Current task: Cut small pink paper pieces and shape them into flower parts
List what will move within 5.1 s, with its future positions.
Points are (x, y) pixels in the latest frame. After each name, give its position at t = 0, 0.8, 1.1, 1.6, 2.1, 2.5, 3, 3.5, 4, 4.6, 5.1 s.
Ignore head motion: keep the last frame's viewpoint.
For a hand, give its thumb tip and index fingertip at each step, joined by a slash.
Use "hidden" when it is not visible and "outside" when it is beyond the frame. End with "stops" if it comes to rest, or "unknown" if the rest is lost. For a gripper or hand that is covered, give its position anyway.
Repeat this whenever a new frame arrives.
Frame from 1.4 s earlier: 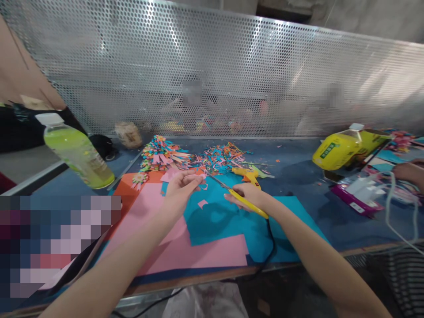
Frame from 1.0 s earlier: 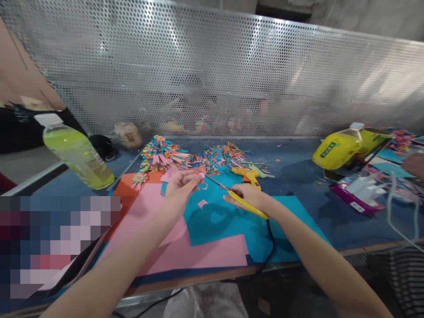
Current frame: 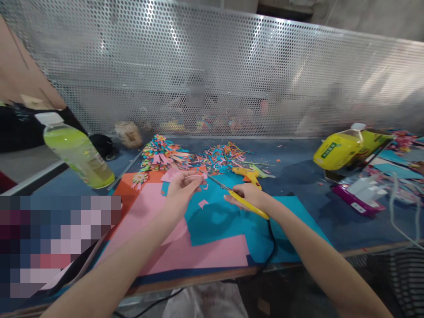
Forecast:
left hand: (204, 177)/(199, 175) (204, 177)/(199, 173) (203, 176)/(197, 172) (202, 175)/(194, 173) (201, 176)/(193, 171) (203, 176)/(195, 168) (205, 179)/(198, 168) (204, 178)/(197, 168) (201, 177)/(195, 168) (206, 178)/(196, 171) (206, 180)/(198, 172)

